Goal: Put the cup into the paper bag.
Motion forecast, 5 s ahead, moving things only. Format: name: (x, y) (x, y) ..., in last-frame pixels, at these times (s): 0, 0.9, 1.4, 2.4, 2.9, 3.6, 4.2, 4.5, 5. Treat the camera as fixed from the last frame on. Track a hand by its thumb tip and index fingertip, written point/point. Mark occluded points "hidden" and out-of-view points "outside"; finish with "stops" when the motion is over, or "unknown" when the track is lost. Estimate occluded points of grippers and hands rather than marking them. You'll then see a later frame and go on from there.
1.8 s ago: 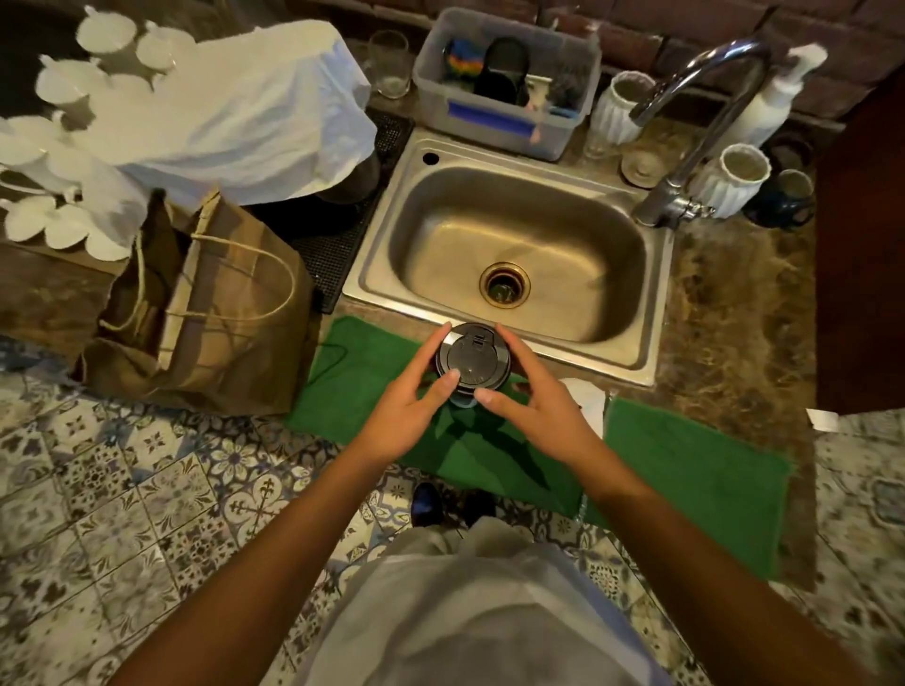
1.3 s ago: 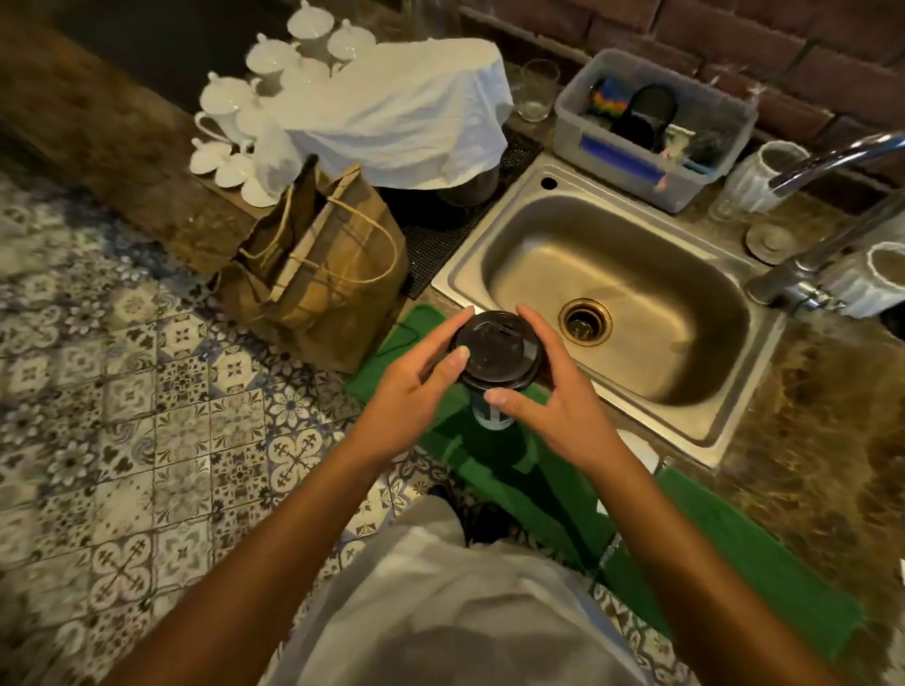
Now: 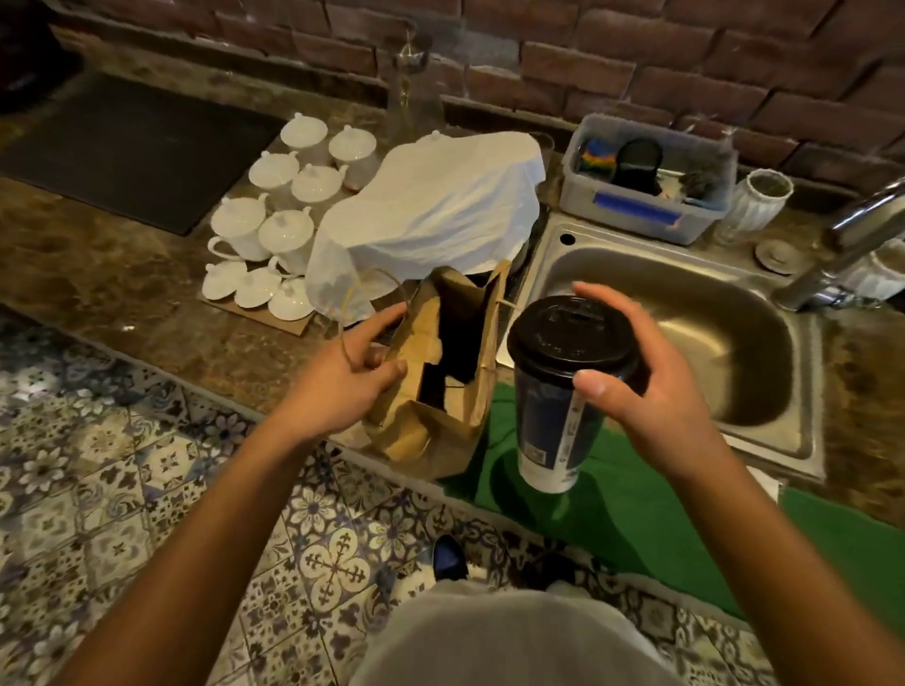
blue paper cup with black lid: (566, 385) (800, 367) (750, 418) (617, 435) (611, 427) (641, 420) (551, 393) stops
brown paper bag with handles: (436, 371) (616, 479) (611, 451) (603, 457) (600, 454) (600, 442) (517, 414) (517, 419) (525, 405)
left hand: (412, 363)/(415, 304) (622, 432)/(630, 368) (562, 409)/(579, 350) (549, 408)/(560, 346) (543, 407)/(557, 343) (551, 402)/(586, 344) (459, 380)/(468, 318) (488, 390)/(470, 326) (669, 427)/(644, 322)
right hand: (584, 377)/(578, 285) (859, 367)/(841, 283) (731, 477)/(748, 358) (640, 472)/(609, 389) (631, 444)/(595, 371) (679, 416)/(703, 367) (595, 413)/(608, 349) (586, 401)/(627, 337) (725, 402)/(746, 345)

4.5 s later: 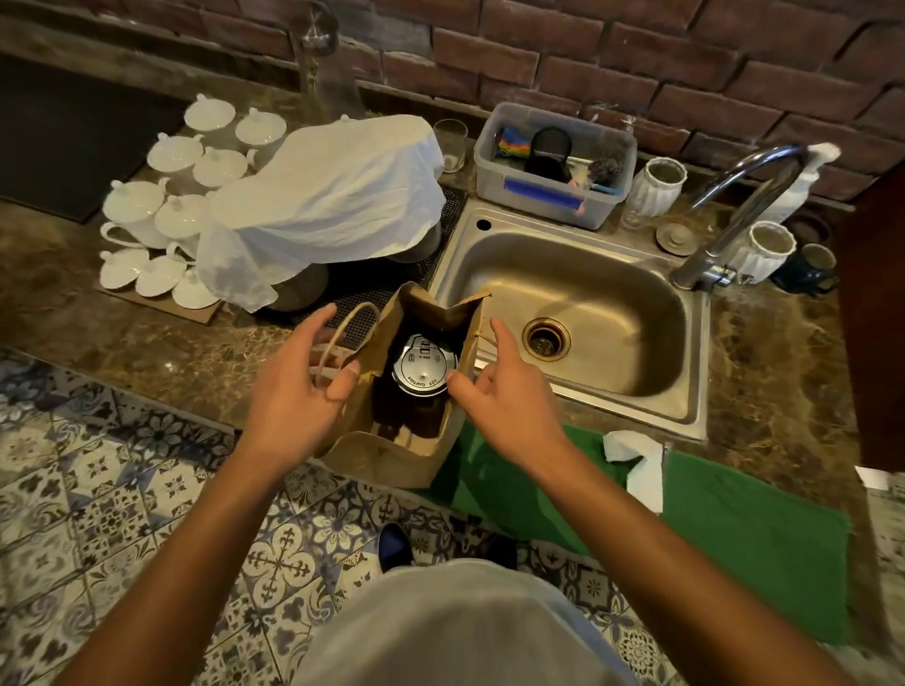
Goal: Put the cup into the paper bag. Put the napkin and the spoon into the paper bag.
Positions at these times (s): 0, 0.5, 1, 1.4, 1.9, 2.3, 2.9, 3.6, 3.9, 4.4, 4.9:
white paper napkin: (639, 465) (639, 465) (639, 465) (639, 465) (649, 461) (663, 470) (694, 456) (724, 470) (738, 484) (710, 477) (649, 472)
thin plastic-wrapped spoon: (666, 470) (666, 470) (666, 470) (666, 470) (666, 470) (666, 470) (666, 470) (666, 470) (666, 470) (666, 470) (704, 511)
left hand: (355, 362)/(335, 300) (481, 381)/(453, 283) (630, 418)/(634, 370) (623, 441)/(610, 393) (640, 472)/(607, 412) (638, 466)/(617, 414) (665, 456)/(639, 400) (682, 452)/(653, 400) (732, 488)/(717, 435) (705, 477)/(688, 429) (608, 457)/(608, 423)
right hand: (448, 370)/(493, 309) (567, 363)/(597, 313) (700, 448)/(730, 416) (686, 473)/(703, 448) (664, 458)/(664, 443) (668, 464)/(669, 425) (697, 461)/(682, 425) (718, 442)/(714, 454) (728, 452)/(698, 463) (709, 474)/(704, 466) (660, 463)/(670, 488)

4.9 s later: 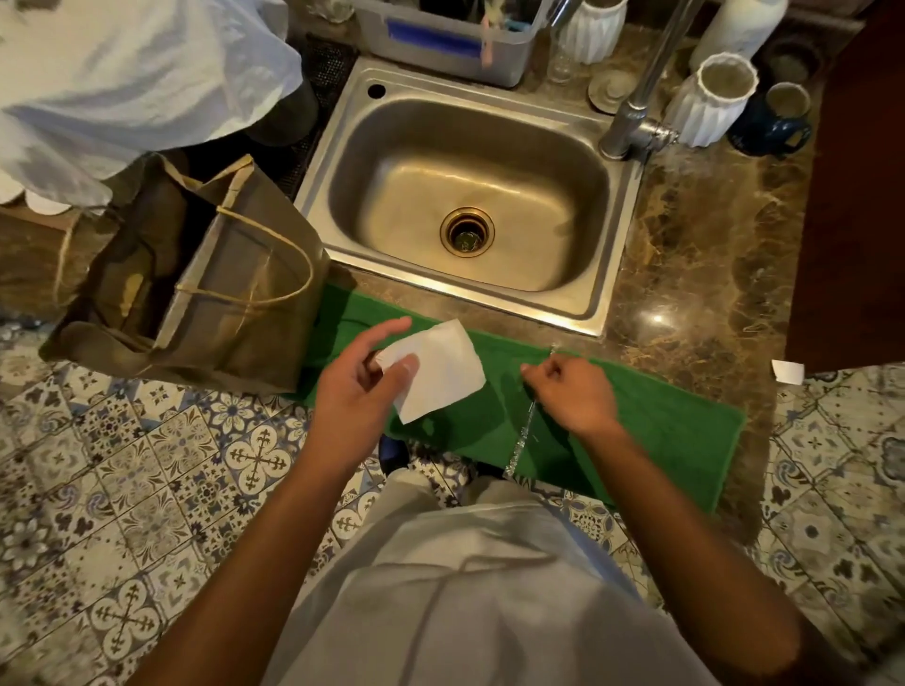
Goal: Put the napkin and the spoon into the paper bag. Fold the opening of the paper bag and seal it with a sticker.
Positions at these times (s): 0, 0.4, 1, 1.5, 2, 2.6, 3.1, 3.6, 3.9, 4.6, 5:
brown paper bag with handles: (198, 280) (198, 280) (198, 280) (198, 280) (211, 284) (192, 283) (177, 279) (151, 286) (141, 294) (168, 277) (186, 323)
white paper napkin: (436, 371) (334, 356) outside outside (50, 274) (87, 305) (69, 343) (69, 343) (69, 343) hidden hidden
thin plastic-wrapped spoon: (532, 410) (535, 406) (495, 366) (202, 164) (224, 222) (224, 247) (222, 254) hidden hidden hidden hidden
left hand: (408, 355)/(409, 318) (321, 346)/(321, 293) (24, 338)/outside (13, 271)/outside (94, 260)/(42, 167) (139, 309)/(85, 197) (105, 292)/(84, 222) (50, 265)/(64, 231) outside (155, 316)/(120, 255) (144, 292)/(131, 243)
right hand: (524, 361)/(534, 387) (523, 401)/(536, 421) (479, 348)/(487, 375) (143, 196)/(134, 201) (174, 261)/(196, 263) (182, 272)/(204, 273) (181, 269)/(198, 273) (144, 262)/(168, 244) (202, 211)/(218, 223) (189, 314)/(161, 288) (330, 209)/(335, 181)

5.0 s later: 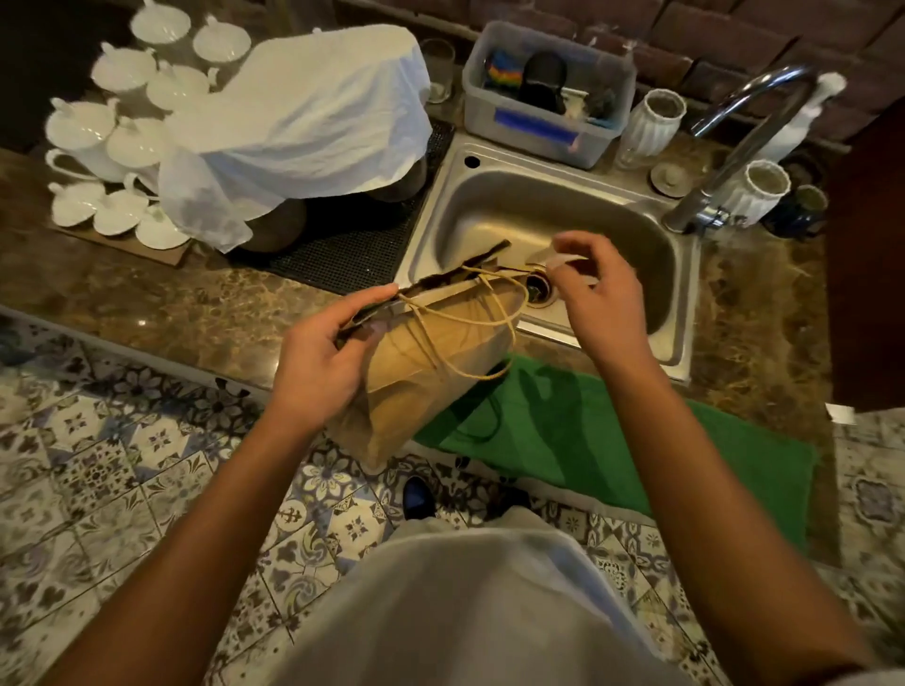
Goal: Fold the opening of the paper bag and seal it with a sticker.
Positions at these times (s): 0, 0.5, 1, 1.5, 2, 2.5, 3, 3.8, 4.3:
brown paper bag with handles: (421, 356) (596, 370) (661, 384) (678, 389) (681, 397) stops
left hand: (378, 328)/(392, 284) (528, 323)/(565, 293) (572, 325)/(598, 289) (705, 358)/(661, 360) (682, 357)/(657, 354) (662, 378)/(639, 380) (665, 367)/(660, 358) (651, 364)/(668, 372) (635, 358)/(635, 365)
right hand: (554, 264)/(552, 242) (661, 340)/(661, 313) (730, 359)/(727, 327) (730, 366)/(732, 335) (738, 385)/(728, 326) (700, 378)/(687, 361) (733, 379)/(726, 367) (678, 366)/(675, 352) (763, 391)/(757, 383)

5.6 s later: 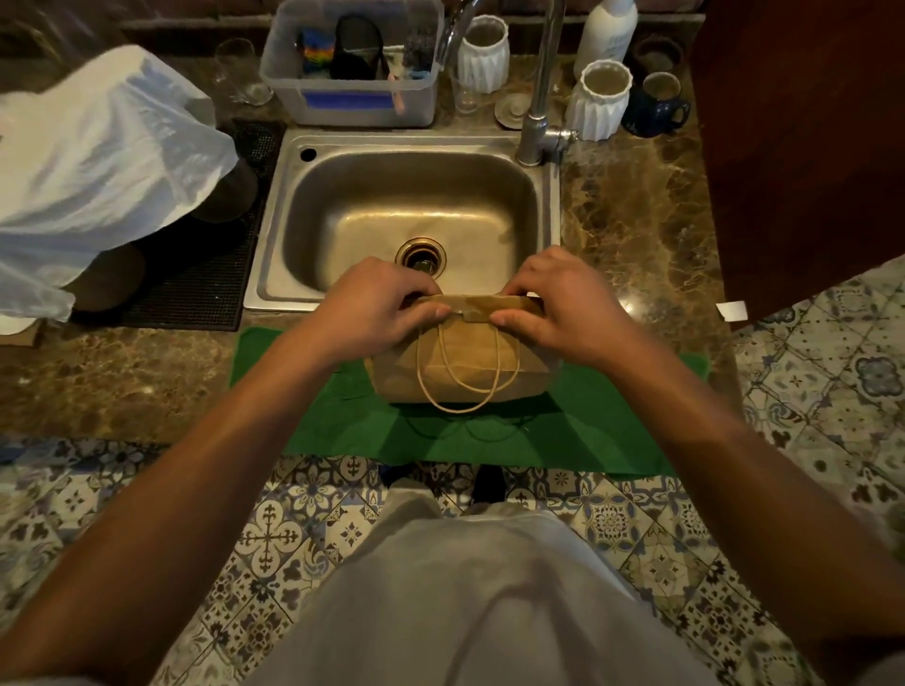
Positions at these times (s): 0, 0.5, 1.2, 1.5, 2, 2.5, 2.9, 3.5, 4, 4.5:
brown paper bag with handles: (461, 354) (473, 343) (473, 343) (478, 344) (479, 343) (471, 357) (471, 361) (468, 359) stops
small white sticker: (733, 311) (733, 311) (737, 306) (732, 308) (726, 298) (537, 294) (464, 344) (461, 353) (467, 345) (452, 341)
left hand: (451, 309)/(445, 306) (442, 308)/(442, 295) (432, 316)/(437, 301) (435, 316)/(438, 300) (434, 313)/(439, 303) (432, 326)/(434, 327) (423, 346)/(422, 353) (426, 343)/(425, 351) (422, 337)/(421, 344) (419, 337)/(420, 342)
right hand: (492, 313)/(500, 298) (613, 255)/(611, 246) (715, 302)/(745, 298) (727, 310)/(727, 310) (725, 303)/(734, 300) (527, 309)/(537, 303) (459, 346)/(472, 351) (454, 349)/(456, 344) (460, 340)/(449, 325) (452, 333)/(441, 322)

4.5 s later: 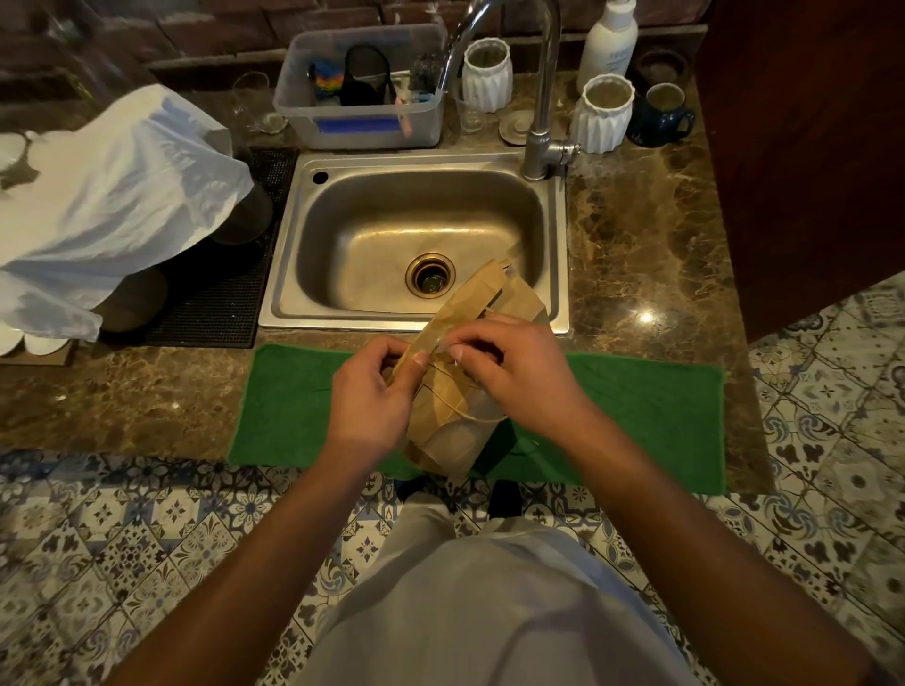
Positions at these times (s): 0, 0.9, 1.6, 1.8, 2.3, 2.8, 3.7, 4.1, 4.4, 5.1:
brown paper bag with handles: (464, 371) (465, 379) (461, 380) (460, 377) (450, 399) (456, 389) (466, 384) stops
small white sticker: (450, 355) (446, 343) (447, 347) (445, 343) (439, 344) (437, 333) (451, 339) (452, 333) (451, 331) (451, 346)
left hand: (422, 351)/(422, 357) (431, 353)/(437, 334) (438, 331)/(442, 345) (437, 329)/(440, 344) (442, 344)/(444, 339) (442, 346)/(430, 342) (444, 333)/(437, 356) (446, 332)/(431, 356) (452, 334)/(427, 356) (447, 342)/(427, 357)
right hand: (453, 347)/(443, 337) (447, 343)/(461, 329) (444, 343)/(477, 337) (450, 345)/(482, 338) (436, 343)/(447, 306) (438, 332)/(455, 315) (442, 329)/(444, 331) (445, 332)/(453, 329) (434, 354)/(450, 327) (456, 349)/(469, 335)

